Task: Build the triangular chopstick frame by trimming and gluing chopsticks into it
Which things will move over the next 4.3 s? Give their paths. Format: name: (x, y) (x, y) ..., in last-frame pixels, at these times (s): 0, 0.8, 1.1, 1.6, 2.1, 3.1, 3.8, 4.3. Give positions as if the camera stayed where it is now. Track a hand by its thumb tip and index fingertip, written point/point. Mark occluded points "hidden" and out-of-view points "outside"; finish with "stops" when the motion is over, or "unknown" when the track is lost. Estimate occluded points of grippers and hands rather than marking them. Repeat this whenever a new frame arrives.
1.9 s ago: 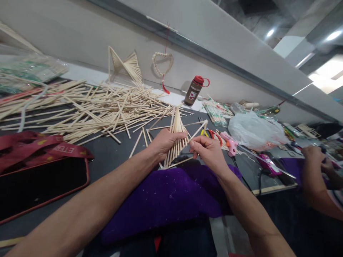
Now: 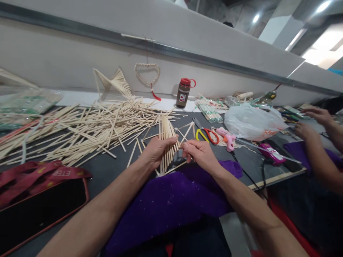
left hand: (180, 140)/(179, 137) (175, 139)/(175, 137) (178, 142)/(177, 140) (179, 142)/(178, 140) (180, 142)/(179, 141) (179, 143)/(180, 142) (165, 127)/(168, 134) (140, 134)/(138, 137)
right hand: (183, 145)/(183, 154) (195, 140)/(195, 138) (194, 144)/(192, 145) (183, 125)/(178, 125) (180, 126)/(175, 126) (181, 127)/(176, 125) (189, 124)/(189, 123) (194, 124)/(195, 129)

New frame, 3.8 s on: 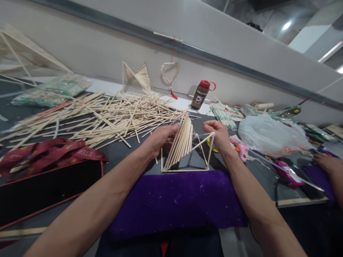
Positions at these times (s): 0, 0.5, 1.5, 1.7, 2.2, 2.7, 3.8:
left hand: (182, 126)/(183, 133) (157, 128)/(155, 131) (151, 142)/(149, 141) (160, 140)/(162, 140) (164, 146)/(159, 149) (165, 138)/(160, 140) (180, 138)/(180, 135)
right hand: (204, 126)/(204, 125) (209, 127)/(210, 132) (211, 150)/(207, 144) (211, 149)/(205, 145) (210, 153)/(206, 149) (208, 147)/(208, 149) (211, 138)/(207, 143)

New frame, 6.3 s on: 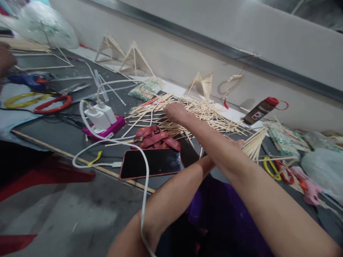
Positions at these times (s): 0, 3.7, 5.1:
triangular chopstick frame: hidden (242, 159) (248, 151)
bunch of wooden chopsticks: hidden (194, 105) (224, 98)
right hand: (170, 112)/(168, 113) (196, 94)/(193, 93) (224, 90)/(224, 92)

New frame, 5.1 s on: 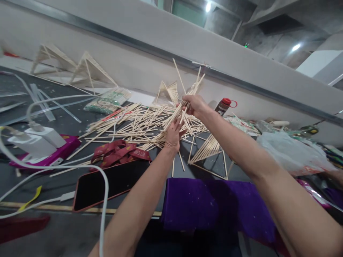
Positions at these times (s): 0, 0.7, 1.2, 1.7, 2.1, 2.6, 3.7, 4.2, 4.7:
bunch of wooden chopsticks: (183, 106) (179, 132) (179, 135) (177, 134) (176, 136) (170, 134) (174, 128) hidden hidden
single wooden chopstick: hidden hidden hidden hidden hidden hidden (179, 121) (189, 103) (232, 94)
left hand: (182, 118)/(181, 115) (167, 113)/(174, 113) (171, 116)/(175, 117) (175, 119)/(177, 117) (173, 121)/(175, 118) (161, 112)/(165, 109) (178, 121)/(182, 121) (174, 130)/(168, 122) (184, 157)/(186, 153)
right hand: (183, 98)/(182, 100) (173, 130)/(173, 131) (179, 140)/(178, 133) (181, 137)/(179, 140) (181, 137)/(178, 138) (174, 146)/(170, 142) (181, 137)/(180, 140) (194, 133)/(195, 136) (231, 127)/(230, 132)

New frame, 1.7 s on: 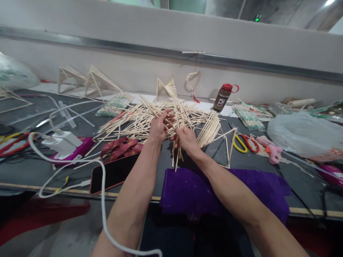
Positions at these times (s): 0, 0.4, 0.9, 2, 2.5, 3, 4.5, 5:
single wooden chopstick: hidden hidden hidden (172, 113) (169, 93) (208, 75) (182, 104) (182, 111)
left hand: (168, 113)/(170, 111) (167, 115)/(169, 112) (154, 108)/(157, 105) (171, 114)/(175, 113) (170, 123)/(164, 117) (182, 148)/(182, 144) (198, 124)/(197, 119) (197, 121)/(193, 126)
right hand: (175, 129)/(174, 133) (175, 130)/(173, 131) (171, 139)/(168, 136) (176, 129)/(174, 132) (180, 122)/(182, 125) (214, 111)/(215, 117) (210, 123)/(213, 127) (200, 131)/(197, 137)

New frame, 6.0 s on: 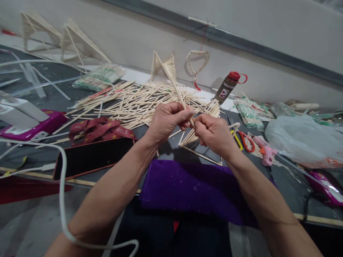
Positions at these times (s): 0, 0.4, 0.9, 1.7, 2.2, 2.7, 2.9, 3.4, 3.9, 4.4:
triangular chopstick frame: (198, 139) (198, 139) (198, 139) (198, 139) (198, 139) (198, 139) (198, 139) (198, 139) (207, 128) (207, 129)
single wooden chopstick: (179, 96) (174, 97) (183, 110) (217, 118) (240, 105) (211, 113) (206, 114) (233, 101) (235, 109) (221, 121)
left hand: (195, 112)/(191, 117) (188, 107)/(189, 107) (195, 111)/(194, 113) (213, 130)/(210, 134) (203, 125)/(213, 124) (178, 119)/(183, 119) (174, 117)/(182, 120) (196, 121)/(198, 120) (208, 122)/(206, 124) (207, 132)/(206, 124)
right hand: (196, 125)/(196, 133) (192, 120)/(189, 126) (203, 121)/(198, 121) (216, 118)/(217, 114) (254, 93)/(246, 99) (207, 116)/(203, 113) (204, 115)/(201, 114) (270, 80)/(271, 78) (250, 87)/(245, 93) (229, 104)/(231, 106)

